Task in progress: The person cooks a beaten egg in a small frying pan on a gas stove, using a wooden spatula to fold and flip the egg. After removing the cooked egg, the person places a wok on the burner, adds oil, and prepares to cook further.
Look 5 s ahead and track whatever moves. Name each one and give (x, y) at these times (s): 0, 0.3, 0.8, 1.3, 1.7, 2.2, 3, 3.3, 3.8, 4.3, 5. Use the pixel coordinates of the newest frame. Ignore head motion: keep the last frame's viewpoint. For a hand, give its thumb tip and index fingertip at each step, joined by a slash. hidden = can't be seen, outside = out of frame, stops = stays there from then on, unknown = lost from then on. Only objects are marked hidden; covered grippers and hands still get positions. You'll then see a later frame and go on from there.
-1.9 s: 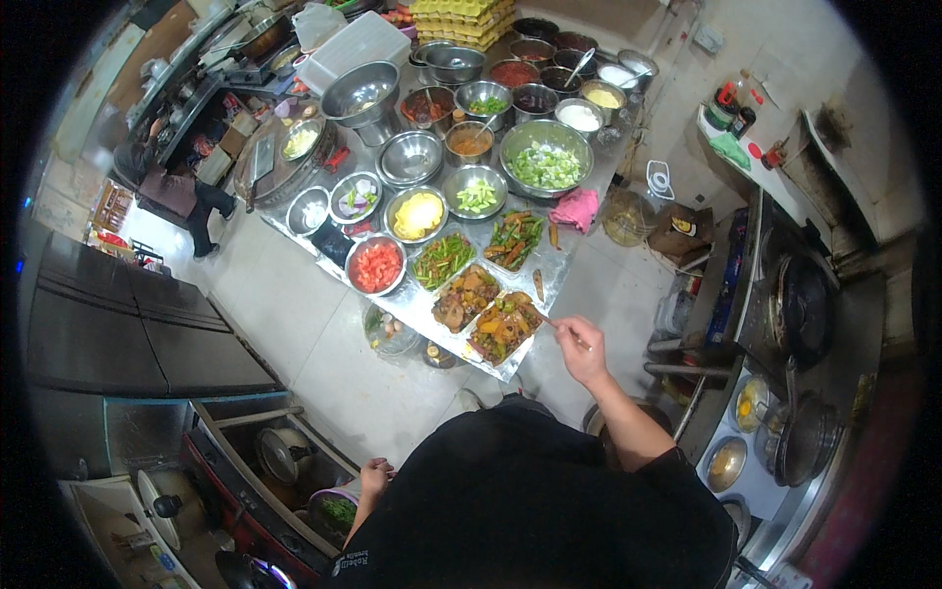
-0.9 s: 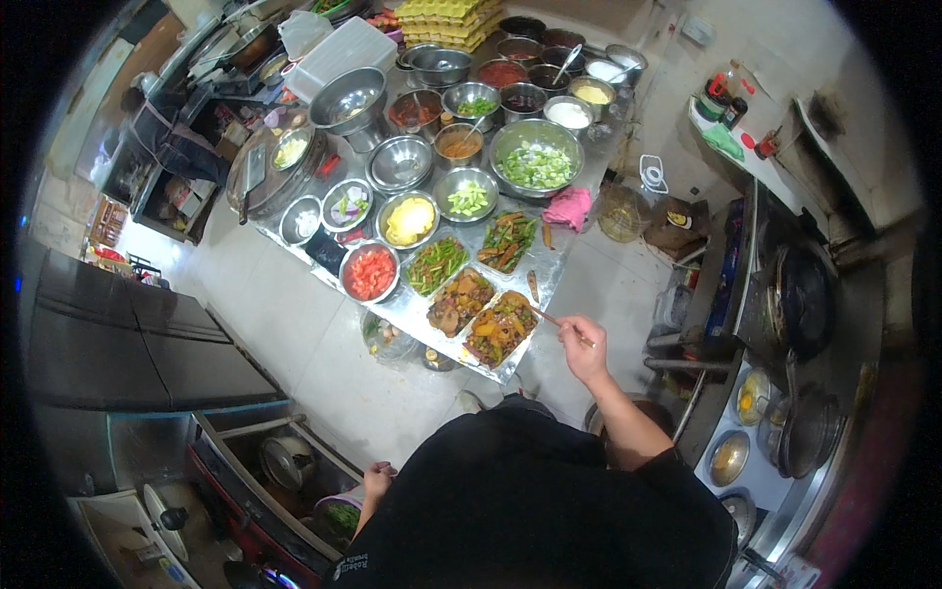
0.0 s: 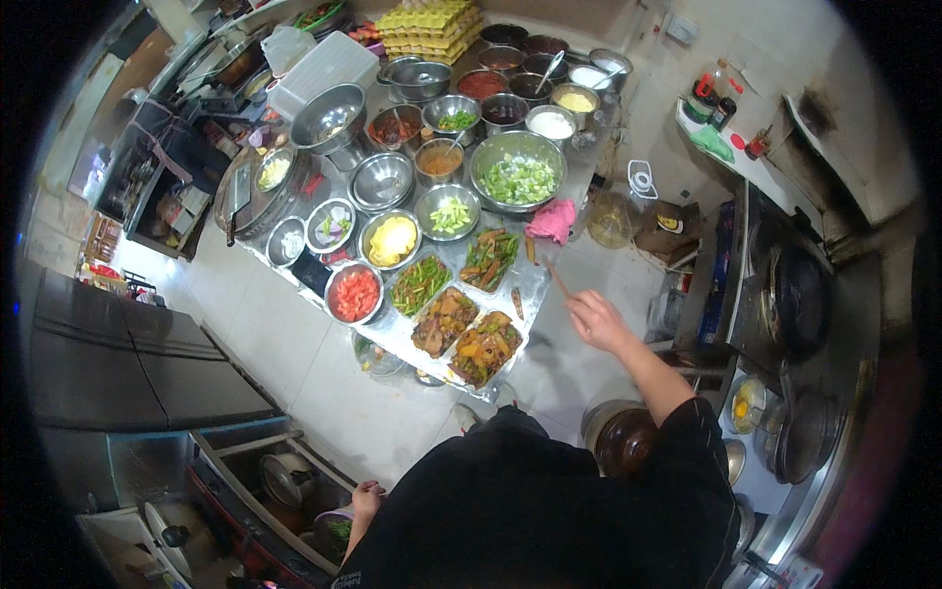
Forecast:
wooden chopsticks: (561, 284) (544, 247) (531, 239) (518, 255) hidden hidden hidden hidden hidden hidden hidden
left hand: (377, 486)/(376, 482) (384, 492)/(382, 488) (399, 500)/(397, 495) (411, 521)/(411, 518) (413, 528)/(416, 525) (424, 531)/(428, 529) (264, 443)/(269, 446) (212, 389)/(215, 393) (176, 314)/(177, 318) (169, 257)/(170, 261) (176, 224)/(176, 227)
right hand: (577, 316)/(571, 303) (578, 284)/(561, 265) (559, 252)/(544, 232) (479, 330)/(467, 316) (376, 426)/(361, 420) (296, 424)/(287, 423) (204, 324)/(203, 322) (192, 264)/(194, 260) (191, 217)/(194, 215) (224, 166)/(229, 158) (265, 123)/(274, 115)

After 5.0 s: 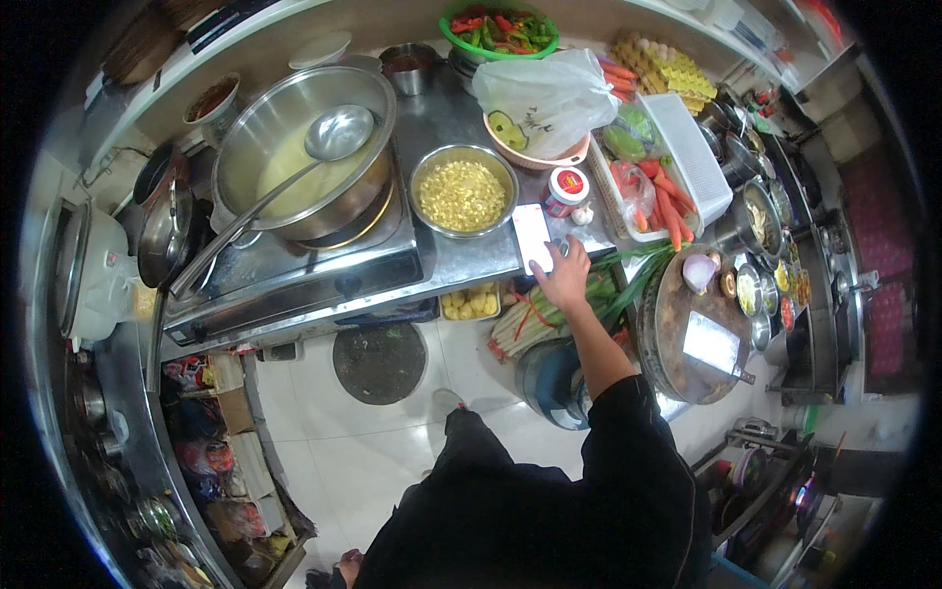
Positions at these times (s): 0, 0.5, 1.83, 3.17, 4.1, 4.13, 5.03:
left hand: (360, 546)/(361, 546) (351, 542)/(351, 541) (294, 499)/(293, 493) (287, 386)/(287, 378) (309, 468)/(308, 460) (310, 469)/(309, 461) (297, 475)/(295, 469)
right hand: (535, 264)/(550, 242) (543, 260)/(561, 237) (411, 431)/(415, 422) (395, 434)/(393, 428) (380, 413)/(381, 408) (381, 412)/(382, 408) (411, 387)/(414, 386)

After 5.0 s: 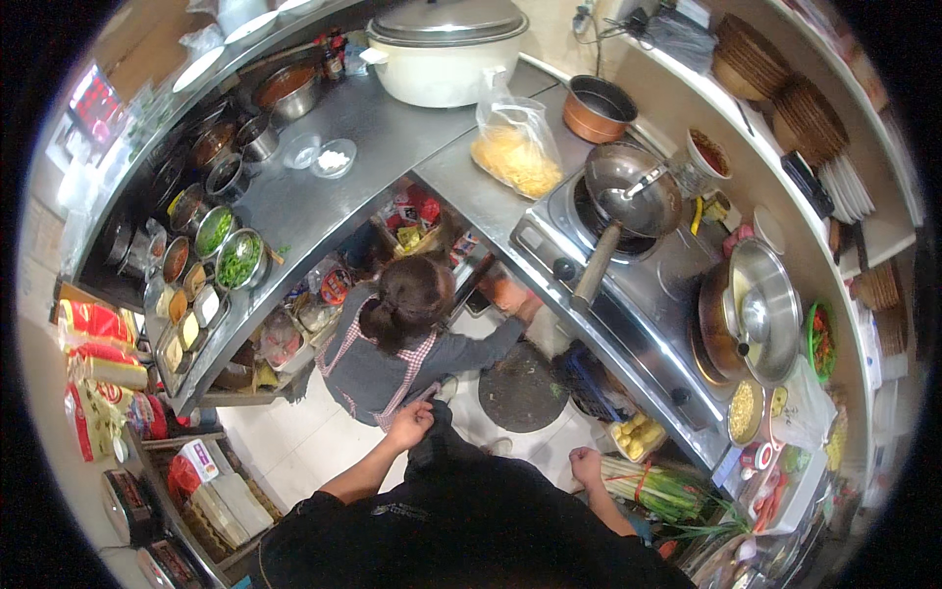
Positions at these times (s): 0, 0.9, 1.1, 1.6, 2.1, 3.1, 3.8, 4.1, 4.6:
blue oven mitt: hidden hidden hidden hidden (400, 246) (513, 349) (492, 357) (465, 364) (339, 394)
left hand: (430, 419)/(429, 410) (454, 339)/(448, 326) (398, 284)/(388, 275) (363, 262)/(355, 261) (383, 265)/(389, 257) (502, 340)/(515, 332) (486, 344)/(502, 358) (470, 358)/(479, 364) (320, 364)/(331, 367)
right hand: (573, 455)/(572, 456) (570, 480)/(569, 482) (565, 489)/(566, 494) (525, 471)/(526, 474) (471, 363)/(471, 357) (501, 347)/(514, 325) (473, 358)/(475, 348) (460, 377)/(462, 353) (479, 403)/(479, 398)

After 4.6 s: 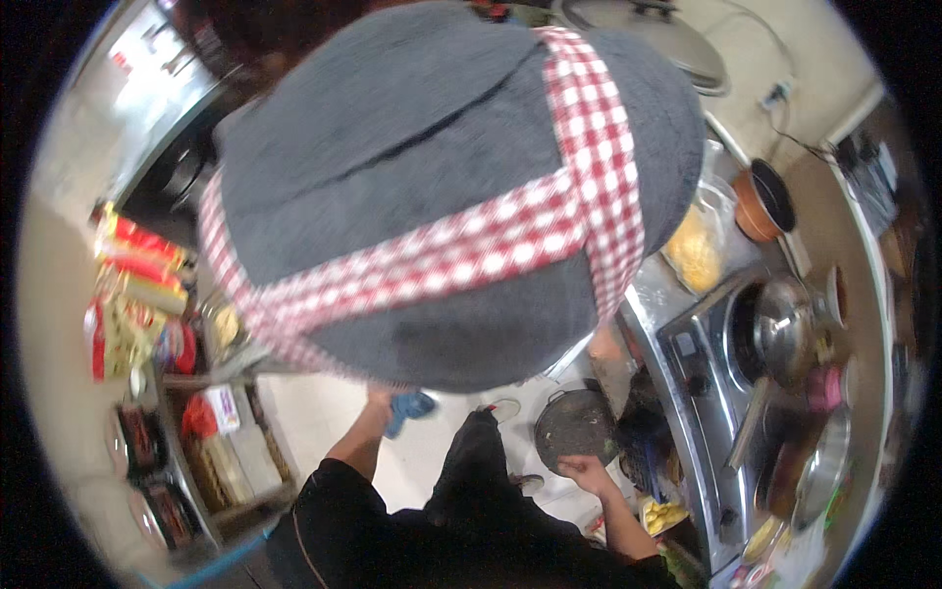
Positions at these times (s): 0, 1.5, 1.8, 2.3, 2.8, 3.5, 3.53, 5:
left hand: (395, 372)/(405, 377) outside outside outside outside unknown
right hand: (559, 470)/(558, 462) outside outside outside unknown

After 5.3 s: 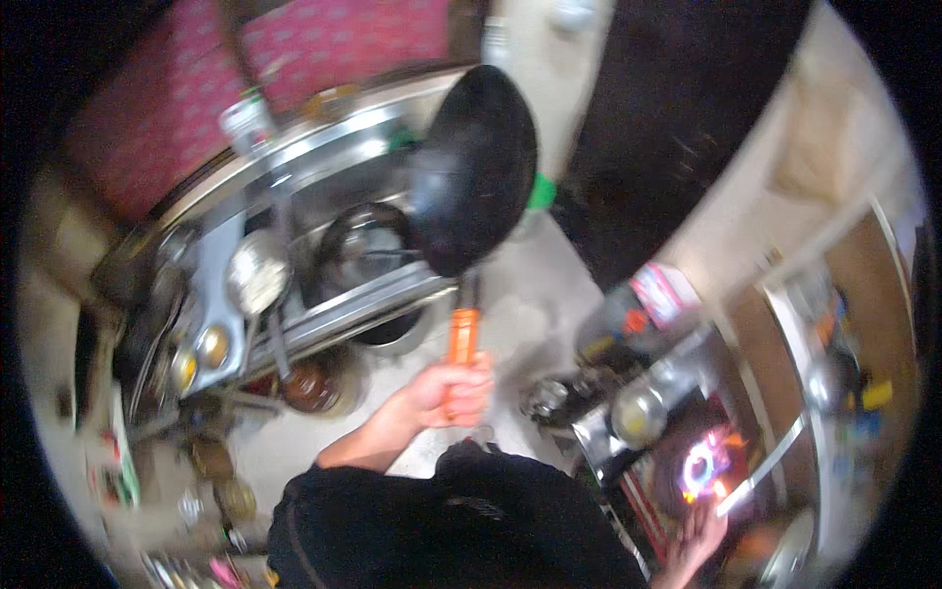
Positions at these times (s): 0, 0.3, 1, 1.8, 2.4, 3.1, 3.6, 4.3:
black wok with orange handle: (473, 171) (646, 296) (733, 456) (732, 455) (731, 453) (618, 330) (137, 273) (102, 361)
long steel ladle: (780, 449) (769, 459) (731, 515) (730, 510) (733, 503) (784, 370) (276, 181) (130, 387)
left hand: (479, 375)/(470, 376) (509, 429)/(505, 417) (621, 479)/(621, 472) (632, 468)/(627, 484) (636, 477)/(623, 488) (476, 482)/(473, 470) (194, 417)/(187, 411) (135, 404)/(134, 407)
right hand: (713, 502)/(713, 500) (700, 512)/(696, 513) (659, 551)/(653, 553) (664, 546)/(659, 546) (667, 543)/(662, 543) (700, 455)/(702, 446) (304, 212)/(310, 220) (184, 244)/(186, 244)

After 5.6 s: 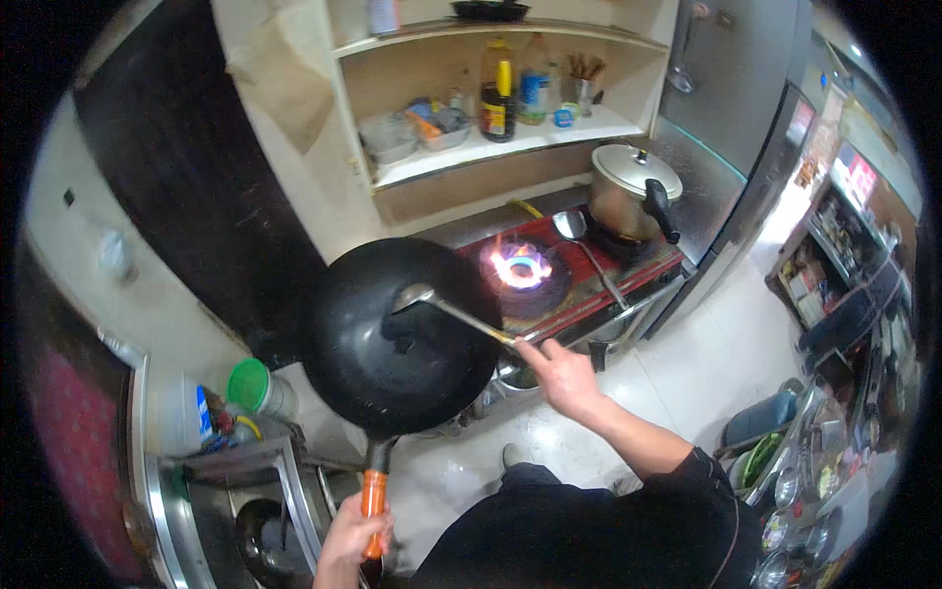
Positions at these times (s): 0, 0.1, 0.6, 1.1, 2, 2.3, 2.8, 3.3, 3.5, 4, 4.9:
black wok with orange handle: (400, 337) (450, 292) (517, 246) stops
long steel ladle: (462, 315) (511, 285) (552, 257) (564, 261) hidden hidden hidden hidden hidden (570, 264) (570, 264)
large cooking oil bottle with yellow handle: hidden hidden hidden hidden (617, 525) (617, 524) (617, 525) (615, 525) (616, 521) (590, 472) (384, 380)
left hand: (393, 521)/(385, 508) (421, 461)/(415, 451) (485, 350)/(483, 348) (488, 341)/(501, 345) (443, 442)/(433, 455) (460, 471)/(444, 482) (452, 476)/(436, 486) (434, 487)/(420, 499) (402, 496)/(397, 506) (480, 471)/(479, 465) (333, 410)/(351, 411)
right hand: (542, 368)/(522, 340) (575, 336)/(562, 308) (603, 293)/(596, 268) (604, 287)/(606, 280) (605, 543)/(606, 546) (607, 533)/(616, 537) (618, 540)/(620, 542) (604, 550)/(603, 551) (603, 536)/(604, 532) (593, 510)/(604, 512) (395, 340)/(409, 339)

